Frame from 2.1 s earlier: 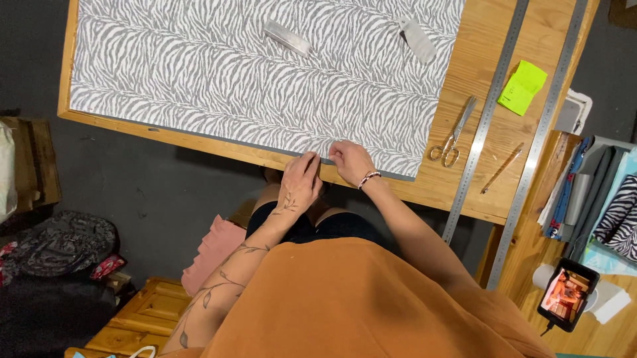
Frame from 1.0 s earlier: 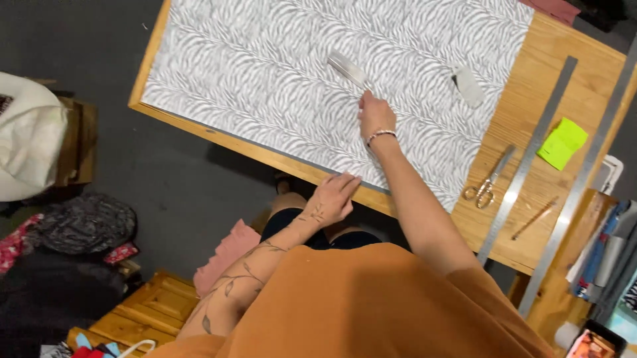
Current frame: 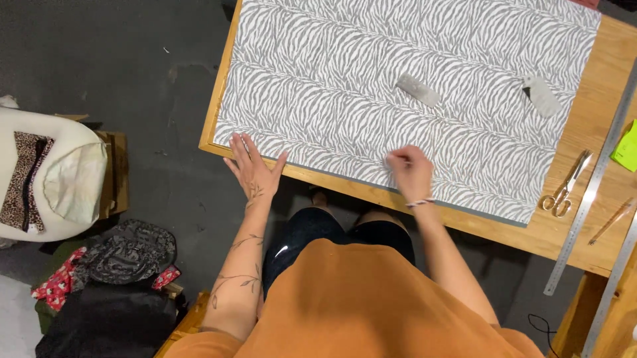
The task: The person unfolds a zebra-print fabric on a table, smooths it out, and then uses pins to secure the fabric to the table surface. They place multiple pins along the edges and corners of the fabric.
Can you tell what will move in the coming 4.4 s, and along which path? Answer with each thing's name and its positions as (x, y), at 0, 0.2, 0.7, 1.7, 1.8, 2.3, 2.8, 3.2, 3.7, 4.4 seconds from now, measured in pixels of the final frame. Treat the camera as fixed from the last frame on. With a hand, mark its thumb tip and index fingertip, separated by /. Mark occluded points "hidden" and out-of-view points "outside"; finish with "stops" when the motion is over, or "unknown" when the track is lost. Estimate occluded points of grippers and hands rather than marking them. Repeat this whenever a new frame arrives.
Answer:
left hand: (285, 154)/(244, 135) (293, 160)/(242, 134) (294, 160)/(255, 132) (299, 178)/(300, 162) (298, 178)/(299, 162) (301, 178)/(301, 166) (311, 175)/(307, 157) (336, 196)/(329, 159) (379, 216)/(389, 187) (385, 210)/(390, 186)
right hand: (387, 158)/(389, 155) (325, 159)/(325, 156) (316, 170)/(317, 169) (314, 169)/(314, 169) (313, 169)/(313, 169) (310, 169)/(311, 166) (345, 176)/(346, 173) (432, 143)/(438, 138) (434, 137)/(435, 130) (412, 182)/(411, 178)

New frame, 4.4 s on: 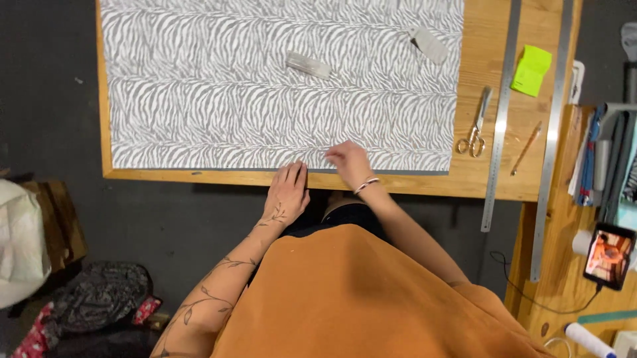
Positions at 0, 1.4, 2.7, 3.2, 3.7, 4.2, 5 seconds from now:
clear plastic pin box: (308, 66) (308, 66) (308, 66) (308, 66) (308, 66) (308, 66) (346, 111)
translucent pin box cover with hang tab: (429, 46) (429, 46) (429, 46) (429, 46) (429, 46) (417, 51) (388, 112)
left hand: (307, 191)/(305, 166) (295, 184)/(292, 166) (306, 186)/(303, 167) (362, 196)/(366, 161) (365, 189)/(368, 165) (342, 149)/(340, 133) (350, 117)/(351, 100)
right hand: (330, 156)/(328, 153) (308, 168)/(308, 167) (380, 154)/(382, 150) (372, 176)/(373, 174) (376, 128)/(376, 124) (416, 68)/(427, 50) (366, 118)/(386, 104)

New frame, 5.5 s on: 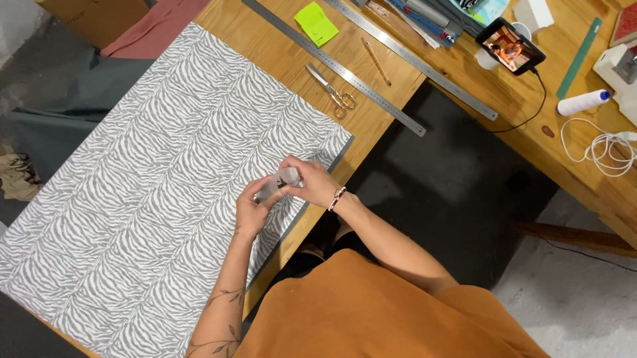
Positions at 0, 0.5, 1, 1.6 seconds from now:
clear plastic pin box: (267, 190) (286, 183) (356, 92) (398, 28)
translucent pin box cover with hang tab: (288, 177) (304, 191) (355, 87) (393, 28)
left hand: (283, 194)/(273, 174) (295, 183)/(275, 157) (306, 175)/(299, 164) (351, 152)/(329, 138)
right hand: (282, 191)/(280, 168) (298, 199)/(287, 179) (346, 110)/(363, 93) (403, 49)/(407, 32)

